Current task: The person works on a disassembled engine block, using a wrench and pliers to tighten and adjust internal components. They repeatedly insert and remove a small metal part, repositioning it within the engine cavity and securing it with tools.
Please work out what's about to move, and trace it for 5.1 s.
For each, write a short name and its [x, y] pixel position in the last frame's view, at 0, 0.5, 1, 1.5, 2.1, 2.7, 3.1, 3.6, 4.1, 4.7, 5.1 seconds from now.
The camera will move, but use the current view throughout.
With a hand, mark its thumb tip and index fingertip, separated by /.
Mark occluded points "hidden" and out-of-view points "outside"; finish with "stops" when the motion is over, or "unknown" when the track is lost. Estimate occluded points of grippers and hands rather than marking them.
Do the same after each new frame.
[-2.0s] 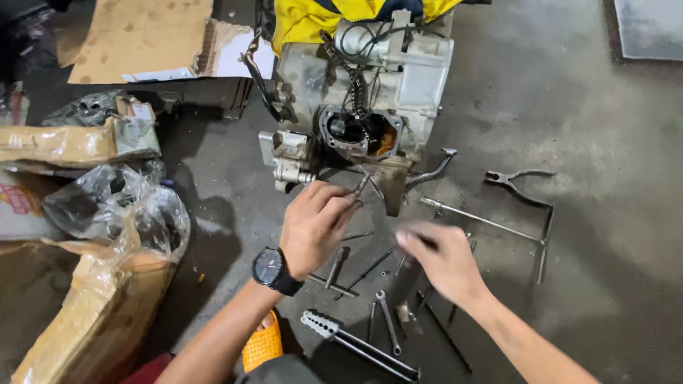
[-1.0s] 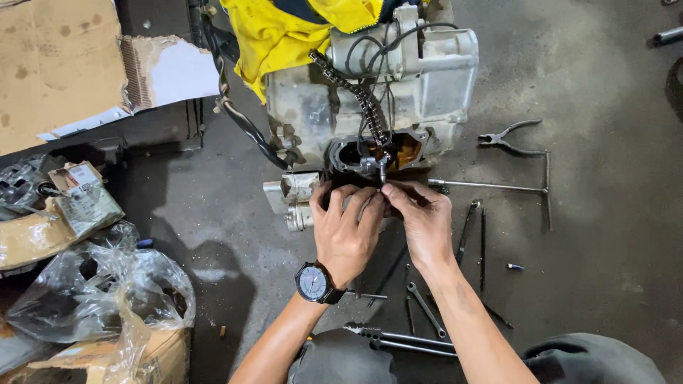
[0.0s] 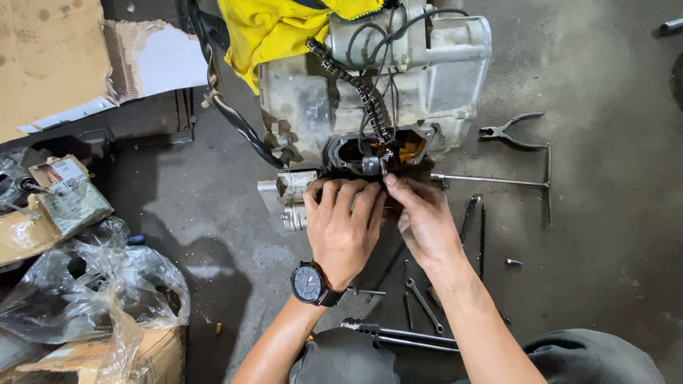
short metal stud bolt: [384, 171] [386, 172] [387, 177] [372, 183] hidden hidden [371, 178] [370, 177] [375, 178] hidden hidden
left hand: [380, 197]/[375, 182] [375, 196]/[373, 181] [350, 258]/[350, 244] [374, 383]/[365, 359] [381, 358]/[373, 340] [381, 354]/[373, 336] [378, 354]/[370, 336] [333, 227]/[313, 197] [335, 227]/[318, 202] stops
right hand: [393, 181]/[389, 186] [398, 181]/[393, 181] [401, 171]/[388, 174] [396, 180]/[376, 186] [401, 167]/[388, 173] [400, 170]/[387, 174] [400, 168]/[384, 178] [398, 167]/[381, 176] [399, 171]/[386, 174] [397, 172]/[388, 175] [394, 166]/[390, 179]

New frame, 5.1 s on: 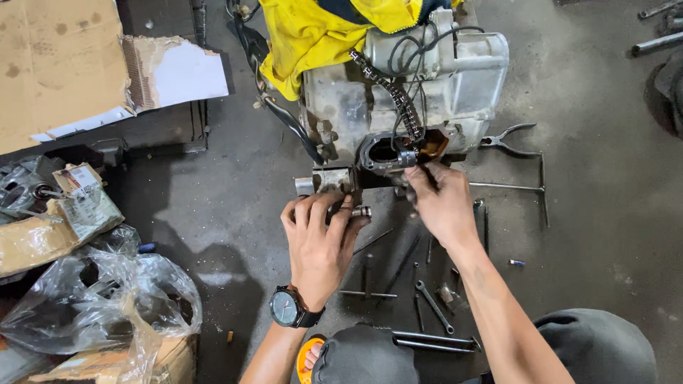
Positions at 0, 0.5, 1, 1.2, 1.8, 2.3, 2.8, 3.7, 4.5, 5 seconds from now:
small combination wrench: [435, 307] [435, 307] [435, 307] [419, 289] [530, 236] [461, 190] [447, 199] [451, 209] [428, 169] [411, 196]
short metal stud bolt: hidden hidden [414, 168] [414, 168] [414, 168] [406, 178] [403, 176] [406, 176] stops
left hand: [365, 221]/[351, 198] [359, 223]/[350, 203] [408, 251]/[407, 237] [406, 248]/[407, 236] [397, 201]/[395, 187] [395, 196]/[393, 181] [399, 195]/[397, 179] [397, 195]/[396, 178] [397, 198]/[395, 182] [399, 202]/[397, 181]
right hand: [412, 168]/[406, 180] [416, 171]/[421, 196] [425, 279]/[424, 275] [402, 297]/[403, 292] [508, 208]/[498, 197] [467, 164]/[440, 152] [445, 191]/[440, 191] [463, 219]/[458, 208] [458, 174]/[437, 159] [401, 213]/[392, 205]

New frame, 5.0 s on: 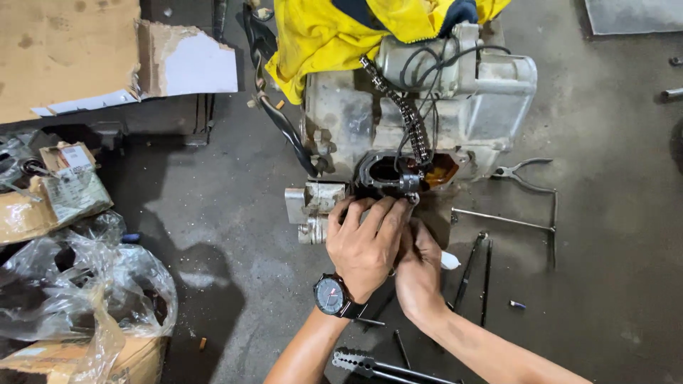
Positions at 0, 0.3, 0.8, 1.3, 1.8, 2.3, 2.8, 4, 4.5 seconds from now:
small combination wrench: [413, 217] [442, 238] [443, 190] [415, 218] [465, 197] [433, 187] [430, 181] [458, 189] [432, 185]
right hand: [402, 231]/[393, 221] [454, 249]/[443, 231] [470, 200]/[449, 180] [412, 224]/[400, 227] [476, 207]/[486, 203] [461, 197]/[447, 182] [467, 189]/[452, 174] [472, 202]/[476, 190] [468, 189]/[452, 175]

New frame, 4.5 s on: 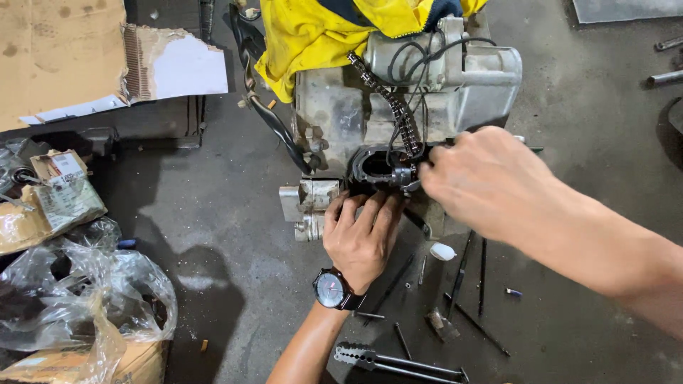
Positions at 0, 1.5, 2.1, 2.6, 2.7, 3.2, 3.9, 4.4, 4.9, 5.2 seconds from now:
small combination wrench: [425, 182] [441, 202] [432, 178] [427, 177] [432, 178] [434, 186] [428, 198] [426, 198] [452, 199] [468, 199]
right hand: [461, 185]/[445, 172] [441, 207]/[442, 204] [453, 180]/[443, 170] [460, 185]/[449, 173] [466, 187]/[447, 170] [431, 192]/[439, 182] [424, 198]/[426, 190] [424, 201]/[426, 189] [441, 209]/[450, 209] [476, 220]/[482, 212]

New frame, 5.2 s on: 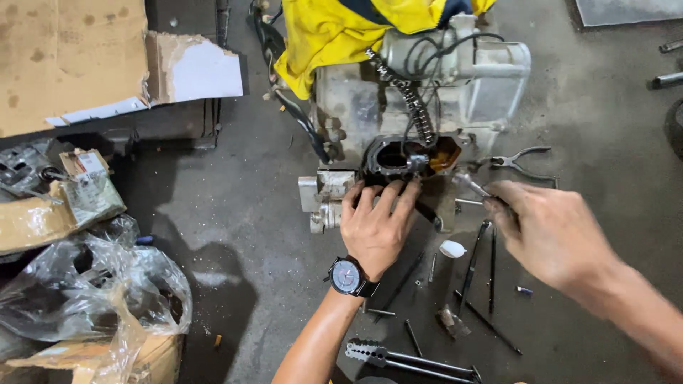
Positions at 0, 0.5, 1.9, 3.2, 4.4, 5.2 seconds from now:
small combination wrench: [483, 193] [442, 270] [439, 284] stops
left hand: [410, 202]/[415, 178] [420, 203]/[415, 197] [425, 190]/[416, 188] [428, 190]/[412, 197] [430, 192]/[412, 194] [426, 187]/[411, 201]
right hand: [491, 213]/[497, 206] [439, 264]/[431, 258] [440, 285]/[432, 279] stops

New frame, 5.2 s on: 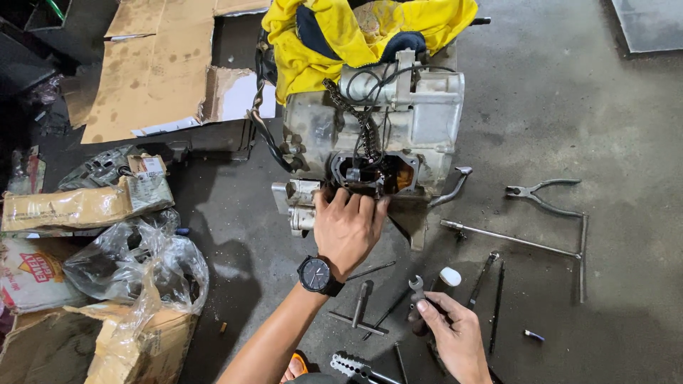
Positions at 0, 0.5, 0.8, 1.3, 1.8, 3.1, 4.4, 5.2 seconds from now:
small combination wrench: [425, 303] [430, 302] [430, 302] [430, 302] [431, 303] [446, 299] [443, 245] [409, 285]
left hand: [384, 201]/[366, 213] [385, 201]/[365, 208] [387, 202]/[364, 212] [386, 202]/[368, 210] [389, 202]/[367, 214] [376, 248]/[366, 245] [377, 291]/[385, 291] [377, 310]/[381, 316]
right hand: [421, 304]/[417, 299] [425, 304]/[424, 298] [426, 304]/[427, 298] [427, 305]/[426, 298] [427, 304]/[428, 299] [436, 301]/[431, 294] [438, 246]/[444, 239] [403, 289]/[410, 278]

